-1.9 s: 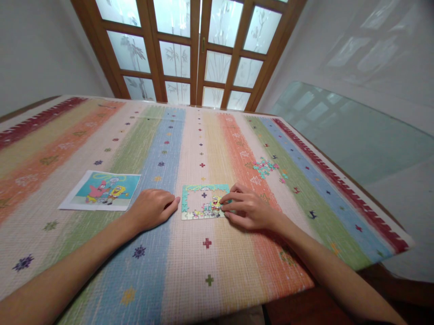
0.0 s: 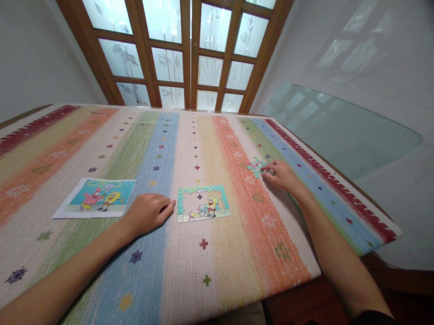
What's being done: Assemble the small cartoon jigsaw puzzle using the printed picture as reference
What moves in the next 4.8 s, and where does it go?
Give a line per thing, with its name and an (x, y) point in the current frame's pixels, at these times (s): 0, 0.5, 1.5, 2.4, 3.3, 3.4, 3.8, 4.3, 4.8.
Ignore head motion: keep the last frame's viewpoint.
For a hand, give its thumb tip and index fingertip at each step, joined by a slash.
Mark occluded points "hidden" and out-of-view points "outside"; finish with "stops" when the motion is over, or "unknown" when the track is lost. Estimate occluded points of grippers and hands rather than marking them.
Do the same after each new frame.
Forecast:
turquoise puzzle piece: hidden hidden (264, 174) (222, 206) (220, 204) (220, 204) (222, 204) (223, 204) (219, 206)
right hand: (263, 173)/(260, 172) (262, 173)/(261, 173) (262, 176)/(264, 177) (225, 210)/(222, 208) (223, 206)/(222, 209) (223, 206)/(221, 208) (225, 205)/(224, 208) (226, 205)/(225, 208) (230, 211)/(219, 214)

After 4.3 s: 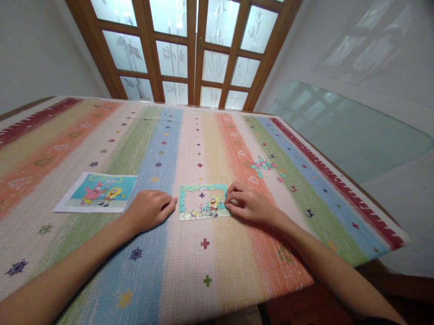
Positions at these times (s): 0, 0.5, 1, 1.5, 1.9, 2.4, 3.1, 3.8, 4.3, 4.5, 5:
teal patterned puzzle piece: hidden hidden hidden hidden hidden hidden (264, 174) (262, 176) (242, 185) (224, 189) (209, 189)
right hand: (229, 205)/(227, 208) (233, 210)/(221, 214) (233, 209)/(221, 212) (232, 209)/(220, 211) (248, 175)/(245, 172) (265, 168)/(262, 167) (264, 176)/(262, 173) (262, 177)/(266, 177) (245, 180)/(245, 181) (226, 189)/(225, 190) (209, 189)/(208, 191)

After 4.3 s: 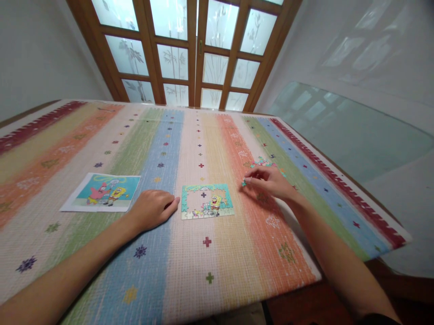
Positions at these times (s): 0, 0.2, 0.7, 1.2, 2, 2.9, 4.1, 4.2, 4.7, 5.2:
teal patterned puzzle piece: (243, 184) (226, 188) (210, 189) (208, 190) stops
pale blue puzzle piece: hidden hidden hidden hidden hidden hidden (266, 160) (265, 159) (221, 183) (212, 190)
right hand: (246, 180)/(246, 181) (228, 189)/(226, 190) (211, 189)/(209, 190) (210, 190)/(208, 192) (210, 194)/(210, 195) (209, 195)/(209, 195) (268, 161)/(268, 162) (267, 158)/(268, 160) (223, 182)/(224, 181) (213, 189)/(213, 193)

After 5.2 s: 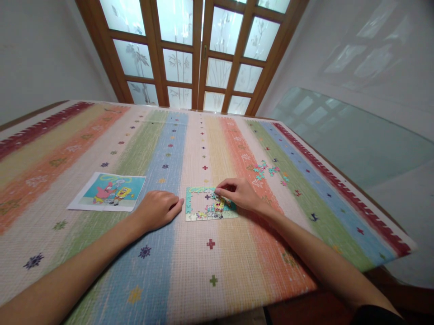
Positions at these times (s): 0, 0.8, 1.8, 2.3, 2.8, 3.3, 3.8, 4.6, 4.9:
right hand: (217, 191)/(217, 195) (212, 198)/(212, 201) (210, 203)/(208, 202) (240, 175)/(229, 173) (280, 167)/(273, 163) (277, 176)/(273, 172) (267, 173)/(264, 166) (268, 173)/(263, 173) (277, 171)/(272, 166)

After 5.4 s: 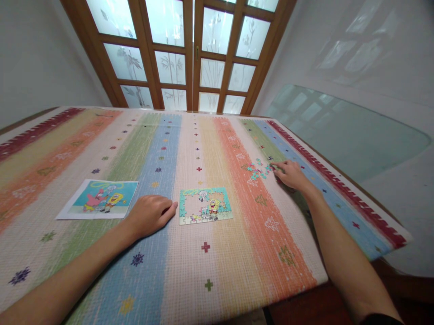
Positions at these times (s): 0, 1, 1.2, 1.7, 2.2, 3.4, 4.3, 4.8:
pink and teal puzzle piece: (273, 168) (270, 171) (264, 170) (214, 196) (203, 204) stops
right hand: (274, 170)/(269, 166) (270, 171)/(271, 173) (266, 169)/(267, 169) (217, 199)/(214, 197) (205, 206)/(204, 204) (205, 216)/(202, 215) stops

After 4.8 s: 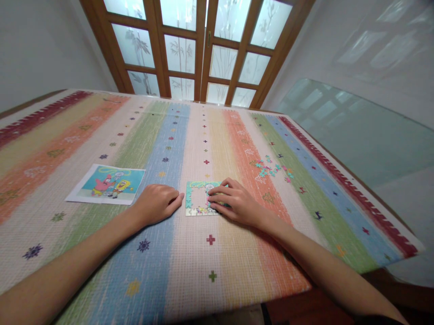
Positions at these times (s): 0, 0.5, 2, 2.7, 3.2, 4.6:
left hand: (183, 197)/(170, 207) (183, 197)/(170, 207) (207, 231)/(213, 214) (205, 228)/(214, 220) stops
right hand: (212, 206)/(208, 205) (211, 206)/(208, 204) (220, 203)/(209, 203) (219, 201)/(209, 203) (219, 200)/(212, 202) (217, 205)/(208, 203)

